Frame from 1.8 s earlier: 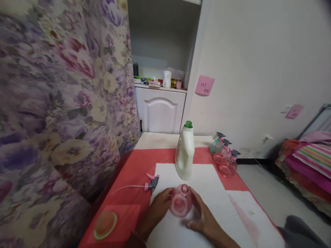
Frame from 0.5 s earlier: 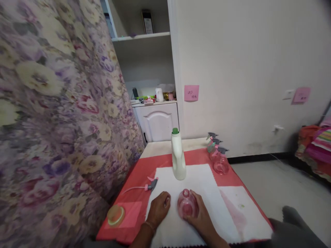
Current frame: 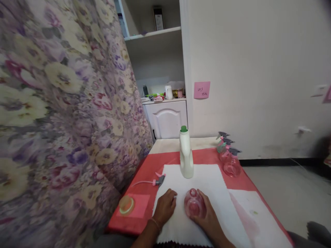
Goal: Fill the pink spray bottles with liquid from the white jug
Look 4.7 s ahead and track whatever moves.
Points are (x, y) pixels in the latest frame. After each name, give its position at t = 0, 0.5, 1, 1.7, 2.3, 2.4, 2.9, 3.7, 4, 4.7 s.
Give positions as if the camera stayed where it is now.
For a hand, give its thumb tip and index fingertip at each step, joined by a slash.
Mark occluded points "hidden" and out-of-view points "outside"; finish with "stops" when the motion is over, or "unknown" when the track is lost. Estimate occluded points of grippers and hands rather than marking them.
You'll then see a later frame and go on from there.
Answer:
grey and pink trigger spray head: (160, 180) (160, 180) (160, 180) (156, 168) (178, 175) (180, 176) (190, 184) stops
left hand: (175, 198)/(179, 198) (164, 205)/(170, 203) (156, 183)/(159, 184) (163, 178)/(163, 173) (187, 184)/(183, 177) (189, 185)/(185, 178) (198, 192)/(194, 187) (198, 191)/(195, 189) (199, 191)/(195, 190) (194, 199)/(195, 189)
right hand: (193, 213)/(199, 191) (194, 213)/(199, 192) (194, 210)/(198, 192) (194, 213)/(198, 191) (193, 213)/(198, 190) (192, 213)/(198, 190) (192, 213)/(198, 189) (192, 214)/(198, 189) (193, 213)/(198, 189) (194, 195)/(190, 186)

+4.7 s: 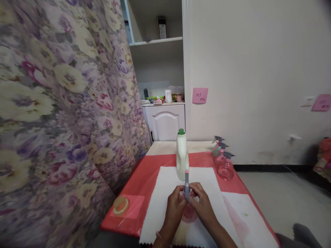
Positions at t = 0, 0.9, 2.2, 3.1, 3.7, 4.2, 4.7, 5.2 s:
left hand: (188, 199)/(190, 190) (189, 185)/(187, 186) stops

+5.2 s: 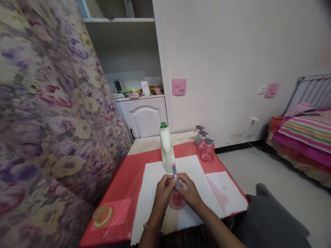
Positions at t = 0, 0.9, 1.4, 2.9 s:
left hand: (178, 178)/(178, 181) (178, 177)/(178, 180) (179, 177)/(178, 180) (181, 196)/(178, 178)

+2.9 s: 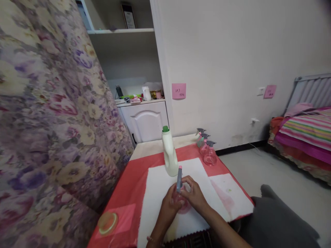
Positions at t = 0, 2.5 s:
translucent pink spray bottle: (183, 202) (193, 196)
grey and pink trigger spray head: (179, 180) (189, 177)
left hand: (185, 200)/(181, 182) (194, 202)/(188, 185)

